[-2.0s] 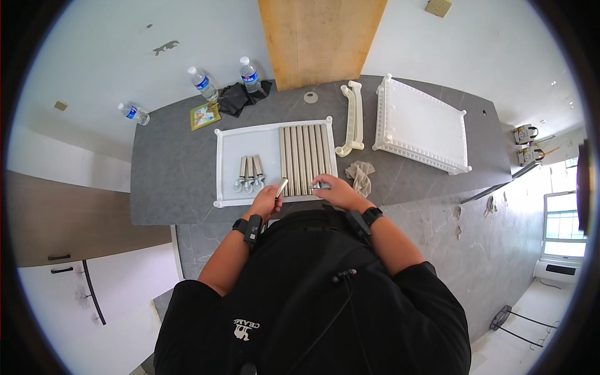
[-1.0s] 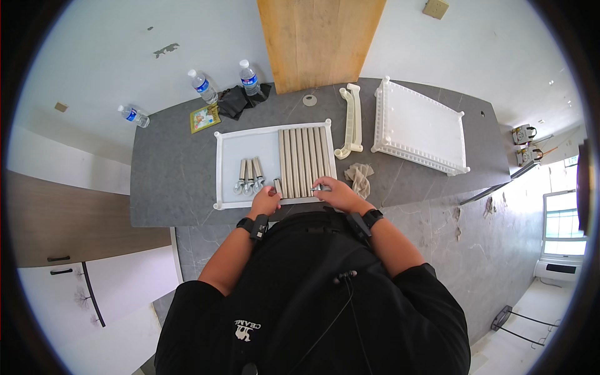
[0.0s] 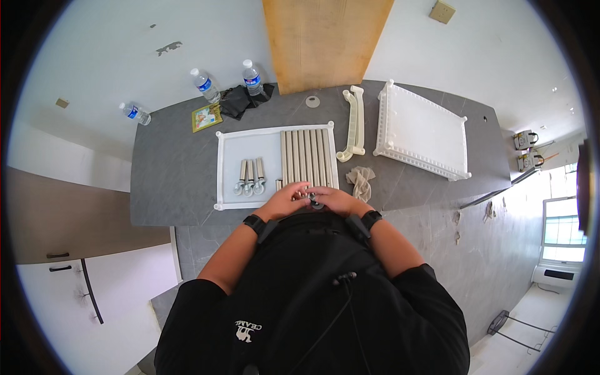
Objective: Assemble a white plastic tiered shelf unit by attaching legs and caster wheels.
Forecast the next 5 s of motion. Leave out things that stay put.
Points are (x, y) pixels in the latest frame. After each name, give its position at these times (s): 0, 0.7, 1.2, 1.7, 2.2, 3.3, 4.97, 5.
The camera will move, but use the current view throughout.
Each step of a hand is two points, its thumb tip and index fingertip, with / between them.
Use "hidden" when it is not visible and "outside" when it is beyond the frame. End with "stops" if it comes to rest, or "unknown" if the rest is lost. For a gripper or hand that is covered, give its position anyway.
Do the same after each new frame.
caster wheel: (312, 198) (252, 178) (231, 188) (231, 181) hidden (227, 190) stops
short metal tube: (243, 170) (243, 170) (243, 170) (243, 170) (243, 173) (311, 197) (317, 218) (316, 217)
caster wheel: (239, 187) (239, 187) (239, 187) (239, 187) (241, 189) (289, 198) (299, 230) (296, 228)
left hand: (305, 199)/(305, 183) (255, 182)/(250, 182) (233, 192)/(226, 192) (239, 189)/(233, 183) (246, 191)/(236, 186) (294, 193)/(296, 193) (301, 223)/(296, 222) (299, 223)/(294, 221)
right hand: (315, 196)/(306, 189) (314, 198)/(310, 186) (313, 201)/(306, 193) (315, 200)/(309, 193) (315, 198)/(309, 194) (317, 188)/(315, 193) (320, 216)/(314, 210) (319, 215)/(313, 210)

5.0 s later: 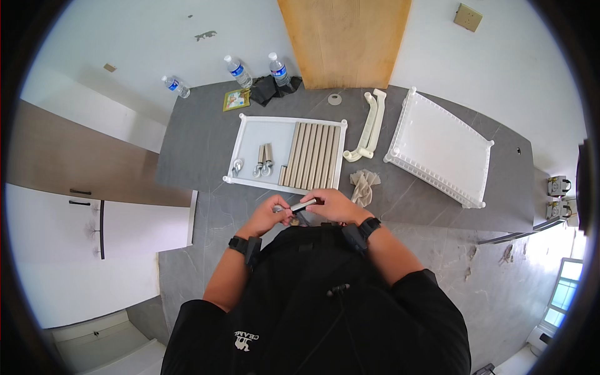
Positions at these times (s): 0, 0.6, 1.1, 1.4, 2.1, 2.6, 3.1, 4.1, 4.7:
short metal tube: (303, 205) (264, 199) (239, 194) (239, 197) (251, 189) (256, 189) stops
caster wheel: (280, 210) (245, 201) (221, 198) (222, 198) (231, 193) (237, 191) stops
left hand: (289, 209)/(286, 206) (254, 202)/(253, 198) (228, 200)/(226, 196) (230, 199)/(227, 195) (240, 197)/(238, 192) (246, 193)/(244, 188) (246, 190)/(245, 187) (245, 194)/(242, 191) (246, 195)/(242, 192)
right hand: (307, 205)/(304, 199) (268, 194)/(268, 194) (241, 193)/(247, 194) (240, 189)/(244, 195) (249, 185)/(252, 185) (260, 188)/(260, 187) (262, 184)/(262, 188) (256, 185)/(257, 183) (254, 188)/(256, 185)

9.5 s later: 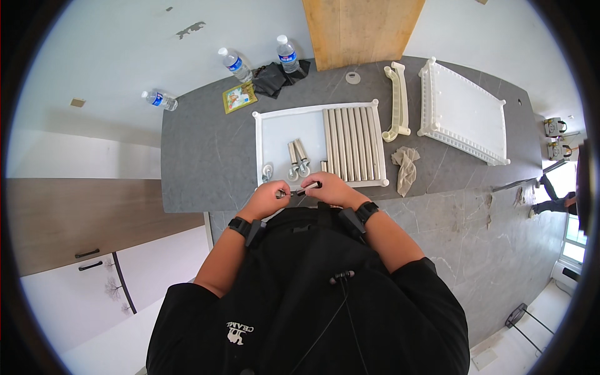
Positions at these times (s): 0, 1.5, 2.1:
short metal tube: (308, 188) (320, 170) (322, 167)
caster wheel: (282, 194) (266, 194) (265, 192)
left hand: (288, 196)/(287, 192) (273, 196)/(272, 194) (272, 194)/(271, 191)
right hand: (306, 189)/(304, 185) (313, 172)/(325, 167) (317, 168)/(325, 160)

